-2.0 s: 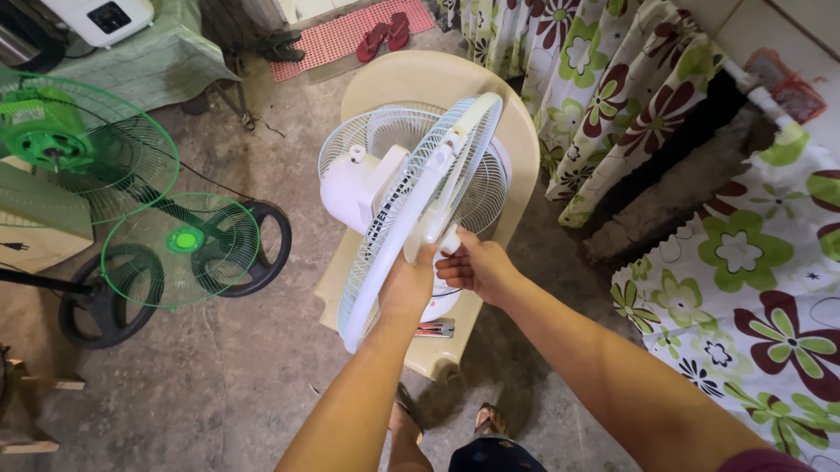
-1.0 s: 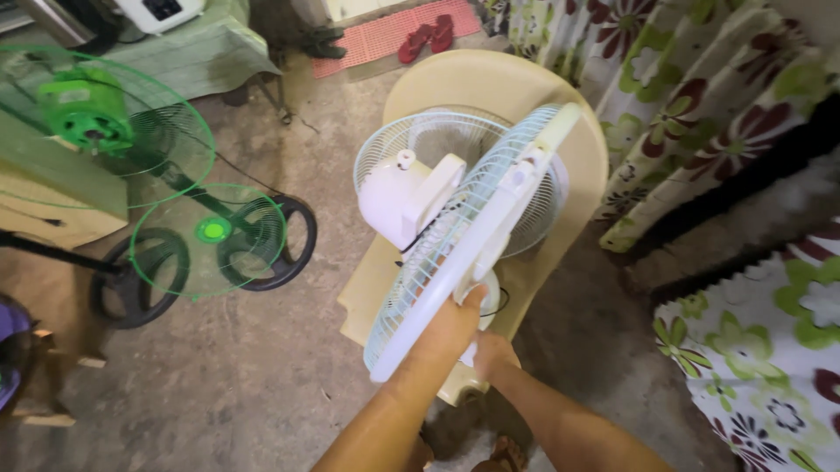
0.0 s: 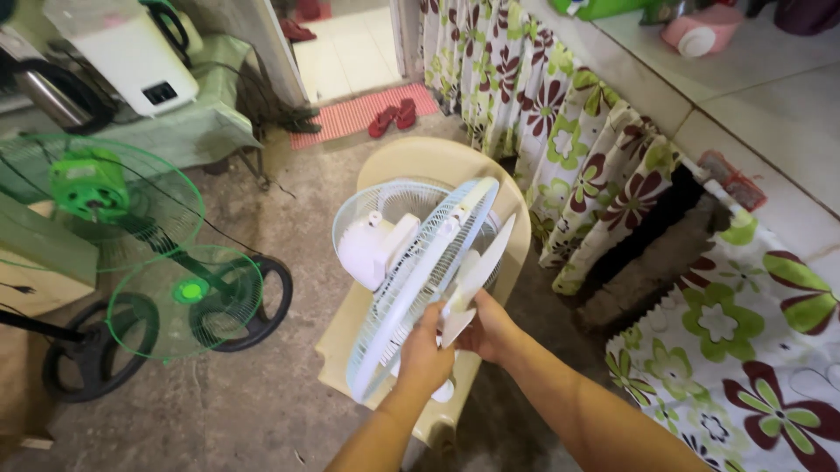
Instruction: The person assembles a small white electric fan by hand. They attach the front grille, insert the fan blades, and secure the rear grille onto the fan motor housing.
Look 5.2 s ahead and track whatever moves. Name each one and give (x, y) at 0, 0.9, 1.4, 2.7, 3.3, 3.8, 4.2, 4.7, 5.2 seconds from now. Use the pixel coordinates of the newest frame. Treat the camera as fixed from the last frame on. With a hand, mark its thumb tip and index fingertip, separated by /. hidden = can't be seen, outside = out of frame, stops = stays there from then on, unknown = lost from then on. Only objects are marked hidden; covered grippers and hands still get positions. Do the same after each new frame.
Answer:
white fan blade: (469, 282) (519, 293) (522, 125) (419, 246) (428, 255) (381, 210) stops
white fan motor body with base: (375, 250) (375, 250) (375, 250) (375, 250) (375, 250) (398, 248) (404, 261) (389, 247) (388, 245)
left hand: (450, 337)/(445, 302) (518, 322)/(517, 301) (465, 157)/(455, 132) (370, 251)/(372, 249) (399, 247)/(398, 246) (423, 205)/(424, 186) (444, 211)/(440, 199) (433, 241)/(436, 223) (427, 255)/(434, 247)
right hand: (469, 285)/(446, 299) (539, 270)/(540, 286) (566, 135)/(574, 104) (457, 167)/(463, 163) (435, 174)/(444, 171) (414, 159)/(414, 152) (524, 175)/(533, 164) (428, 277)/(435, 262) (429, 283)/(427, 278)

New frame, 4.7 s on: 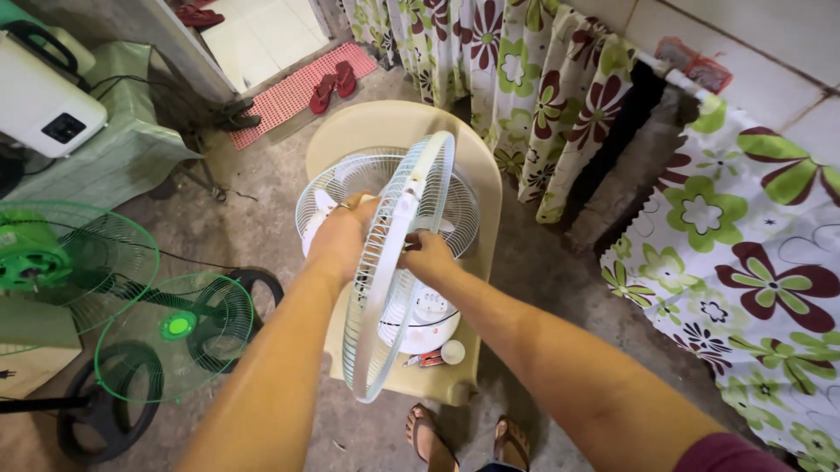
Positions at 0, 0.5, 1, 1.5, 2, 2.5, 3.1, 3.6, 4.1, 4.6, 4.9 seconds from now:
left hand: (385, 223)/(384, 203) (383, 240)/(388, 229) (384, 222)/(380, 210) (387, 235)/(388, 225) (388, 237)/(390, 222) stops
right hand: (396, 260)/(401, 242) (397, 267)/(395, 261) (397, 280)/(393, 258) (394, 268)/(401, 246) (394, 275)/(386, 254) (394, 265)/(401, 256) (397, 259)/(399, 259) (393, 260)/(393, 243) (401, 255)/(410, 235) (399, 264)/(398, 236) (417, 237)/(414, 236)

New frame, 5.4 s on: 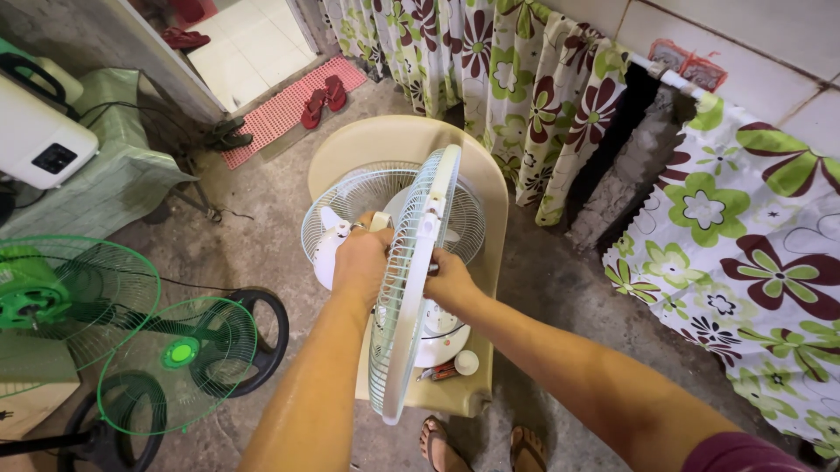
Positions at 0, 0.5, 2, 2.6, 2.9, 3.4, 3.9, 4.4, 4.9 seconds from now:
pale blue rear fan grille: (406, 275) (406, 275) (406, 275) (411, 280) (409, 286) (397, 300) (408, 296) (403, 308) (403, 297)
white grille rim ring: (417, 282) (417, 282) (417, 282) (427, 282) (423, 289) (408, 305) (408, 301) (402, 314) (409, 302)
white fan motor body with base: (348, 258) (348, 259) (350, 261) (348, 261) (351, 266) (346, 269) (338, 270) (336, 275) (348, 279)
left hand: (405, 255)/(404, 241) (405, 256)/(403, 241) (402, 256)/(405, 216) (385, 251)/(368, 223) (376, 268)/(364, 228) (354, 240)/(341, 230) (359, 320)/(343, 277) (367, 336)/(344, 295) (446, 369)/(447, 340)
right hand: (410, 280)/(411, 261) (422, 259)/(416, 267) (414, 290)/(413, 269) (413, 266)/(410, 274) (409, 280)/(407, 265) (408, 285)/(400, 278) (399, 287)/(409, 269) (394, 312)/(417, 278) (411, 273)/(403, 286)

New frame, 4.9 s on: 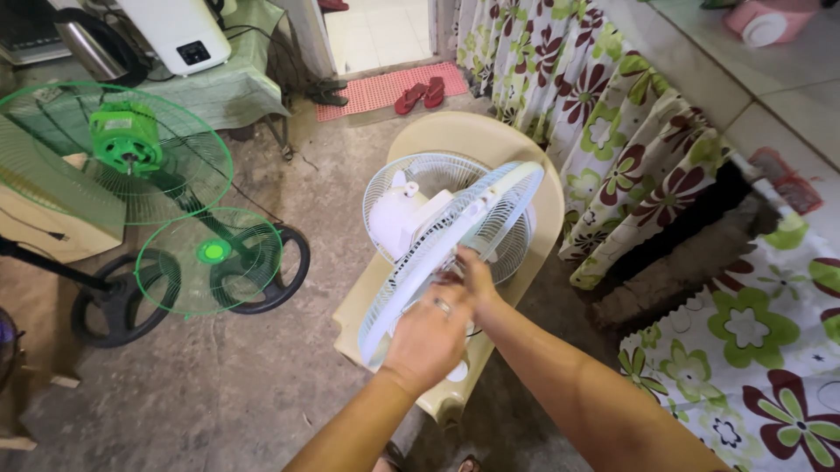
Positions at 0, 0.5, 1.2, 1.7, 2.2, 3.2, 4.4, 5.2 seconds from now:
left hand: (459, 321)/(471, 298) (434, 273)/(441, 274) (435, 266)/(437, 265) (441, 267)/(444, 266) (437, 265)/(448, 272) (437, 266)/(445, 273) (429, 268)/(445, 272) (431, 268)/(433, 270)
right hand: (456, 244)/(444, 254) (448, 271)/(454, 260) (454, 259)/(466, 248) (452, 262)/(461, 244) (446, 270)/(462, 253) (446, 278)/(464, 255) (452, 258)/(458, 251) (440, 263)/(452, 257)

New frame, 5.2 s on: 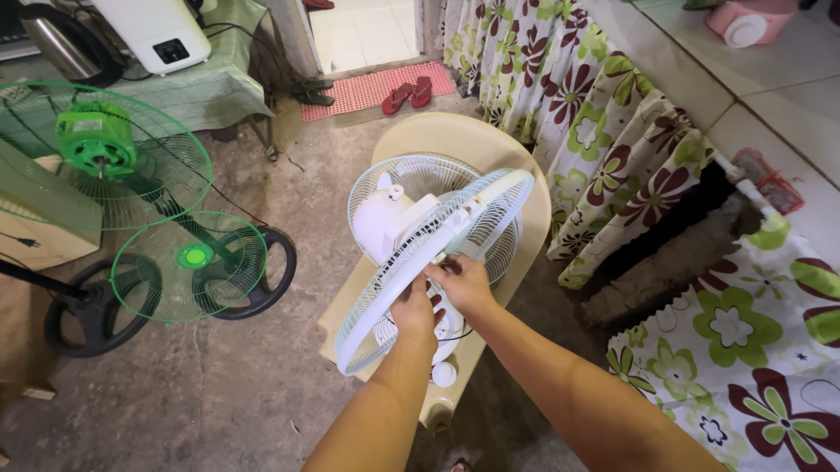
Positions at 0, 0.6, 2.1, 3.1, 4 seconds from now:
white grille lock nut: (438, 264) hidden hidden (466, 334) (480, 304)
left hand: (418, 272)/(421, 274) (433, 267)/(430, 270) (420, 278)/(424, 276) (430, 313)/(435, 315) (466, 308)/(460, 290)
right hand: (427, 266)/(440, 260) (436, 283)/(452, 256) (428, 278)/(446, 261) (456, 340)/(481, 325) (484, 304)/(493, 301)

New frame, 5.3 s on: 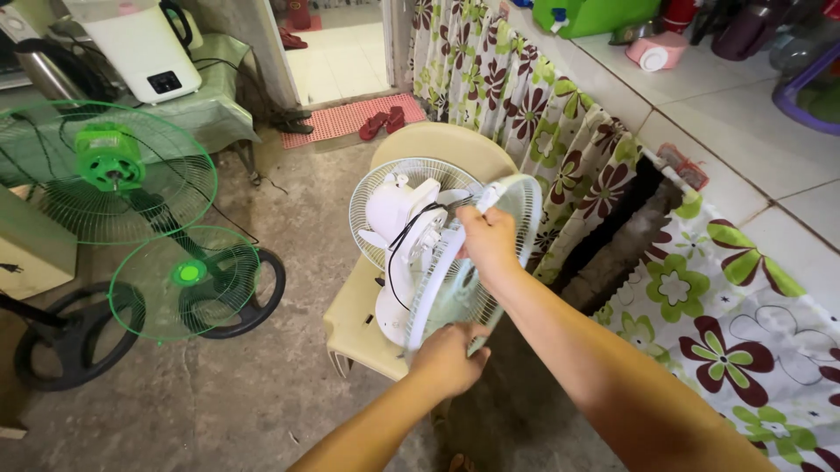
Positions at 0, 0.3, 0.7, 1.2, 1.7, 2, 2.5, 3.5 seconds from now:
pale blue rear fan grille: (475, 269) (492, 273) (490, 232) (423, 177) (409, 171) (361, 152) (333, 144) (374, 125)
white grille rim ring: (472, 269) (491, 274) (489, 226) (424, 183) (413, 181) (358, 179) (325, 211) (411, 305)
left hand: (485, 351)/(482, 331) (463, 306)/(437, 261) (429, 244)/(421, 226) (319, 241)/(343, 225) (308, 233)/(338, 220) (286, 230)/(308, 219) (243, 218)/(283, 203) (382, 304)/(391, 310)
right hand: (463, 209)/(458, 218) (476, 205)/(471, 219) (429, 168)/(432, 188) (436, 144)/(434, 150) (374, 312)/(369, 288) (353, 294)/(343, 280) (298, 287)/(309, 271) (397, 157)/(418, 149)

